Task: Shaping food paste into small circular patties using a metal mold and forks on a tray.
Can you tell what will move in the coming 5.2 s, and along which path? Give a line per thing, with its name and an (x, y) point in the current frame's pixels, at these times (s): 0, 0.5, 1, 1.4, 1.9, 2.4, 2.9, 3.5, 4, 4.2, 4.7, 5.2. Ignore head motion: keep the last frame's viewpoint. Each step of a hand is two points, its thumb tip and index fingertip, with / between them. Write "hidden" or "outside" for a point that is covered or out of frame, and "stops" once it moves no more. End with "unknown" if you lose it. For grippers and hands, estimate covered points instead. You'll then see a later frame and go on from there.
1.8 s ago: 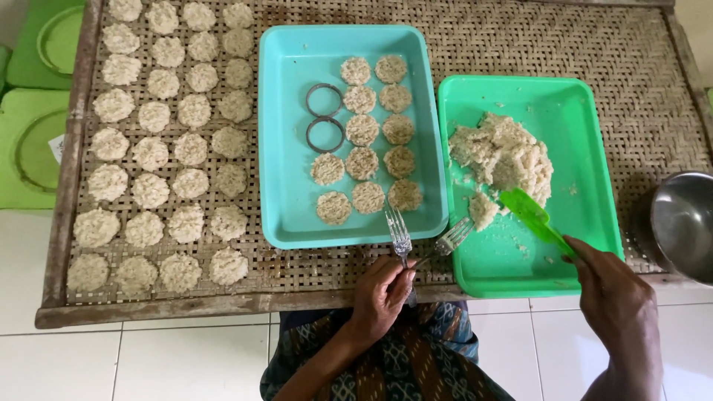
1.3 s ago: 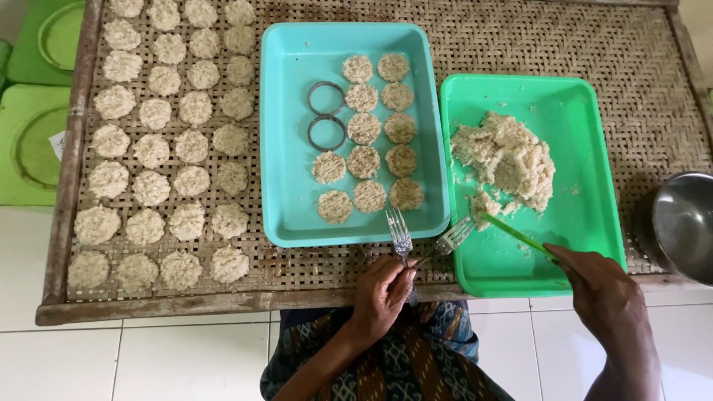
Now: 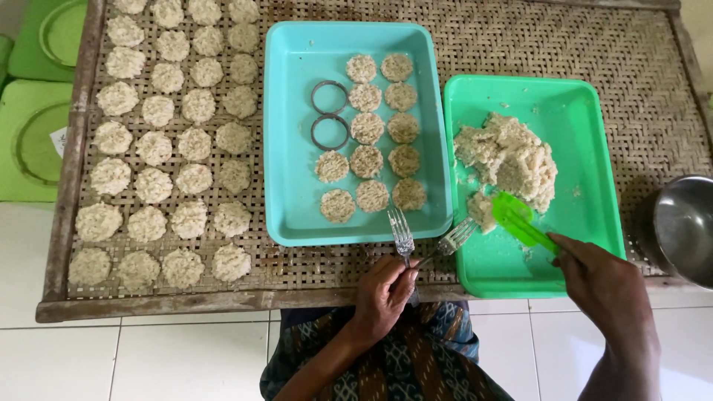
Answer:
green plastic spatula: (525, 226) (500, 229) (535, 218) (428, 123) (347, 118) (344, 118) (346, 100) (362, 119) (346, 124) (342, 123) (353, 121) (535, 175)
pair of metal forks: (416, 246) (414, 245) (390, 246) (262, 170) (290, 147) (296, 147) (276, 143) (273, 135) (291, 137) (291, 137) (295, 136) (379, 175)
lump of food paste: (481, 211) (466, 210) (502, 188) (385, 108) (319, 124) stops
left hand: (415, 273)/(419, 260) (413, 273)/(417, 259) (390, 267)/(395, 260) (272, 191)/(268, 178) (291, 171)/(291, 172) (295, 170)/(299, 183) (277, 166)/(281, 164) (275, 157)/(281, 167) (291, 161)/(293, 167) (290, 160)/(292, 165) (295, 158)/(297, 161) (369, 203)/(369, 203)
right hand: (562, 260)/(556, 236) (541, 248)/(525, 238) (568, 240)/(553, 225) (477, 151)/(463, 129) (386, 137)/(375, 114) (386, 135)/(374, 113) (391, 120)/(377, 101) (406, 137)/(390, 115) (387, 138)/(373, 121) (382, 136)/(368, 118) (392, 132)/(378, 124) (568, 220)/(575, 185)

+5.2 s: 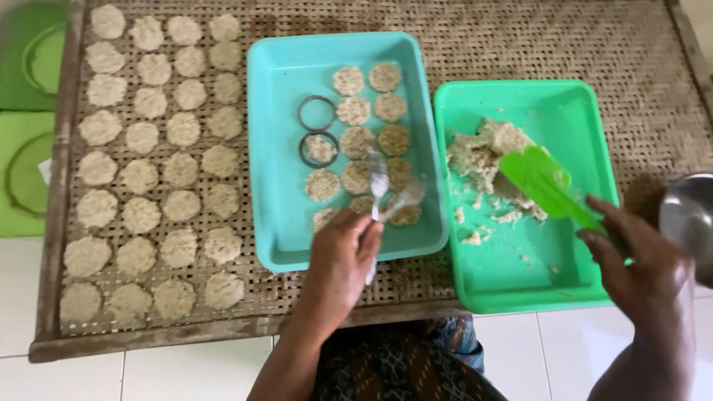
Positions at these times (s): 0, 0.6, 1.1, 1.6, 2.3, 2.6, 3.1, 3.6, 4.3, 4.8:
green plastic spatula: (549, 192) (565, 208) (539, 214) (550, 217) (358, 112) (349, 107) (350, 106) (458, 114) (530, 257) (534, 229)
pair of metal forks: (385, 202) (446, 223) (443, 224) (407, 212) (290, 136) (301, 118) (296, 125) (299, 123) (379, 172) (371, 170)
lump of food paste: hidden hidden (512, 200) (510, 197) (329, 112) stops
left hand: (377, 230)/(377, 230) (431, 252)/(432, 250) (428, 254)/(431, 250) (397, 240)/(398, 234) (289, 162)/(295, 163) (304, 147)/(303, 157) (299, 148)/(299, 160) (304, 154)/(305, 152) (377, 205)/(374, 199) (371, 206)/(369, 193)
right hand: (589, 239)/(594, 202) (605, 249)/(599, 225) (587, 251)/(574, 225) (595, 252)/(583, 226) (401, 126)/(382, 112) (388, 119)/(373, 108) (394, 118)/(376, 107) (515, 156)/(506, 123) (569, 285)/(559, 264) (571, 265)/(569, 241)

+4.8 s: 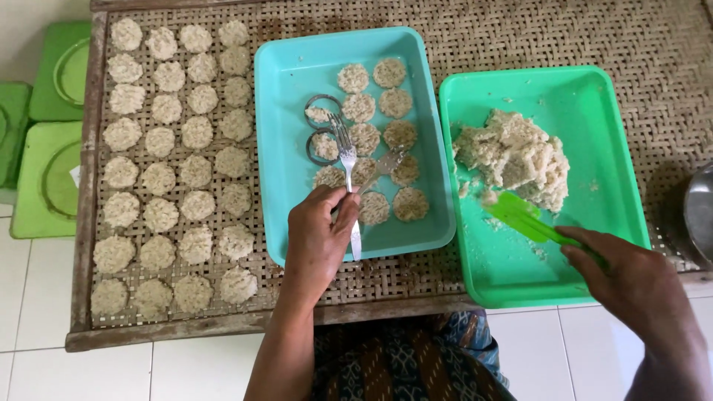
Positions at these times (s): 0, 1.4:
green plastic spatula: (531, 223) (352, 101)
pair of metal forks: (359, 168) (265, 122)
left hand: (359, 203)/(358, 191) (271, 147)/(277, 147)
right hand: (570, 258)/(567, 233) (388, 119)/(374, 101)

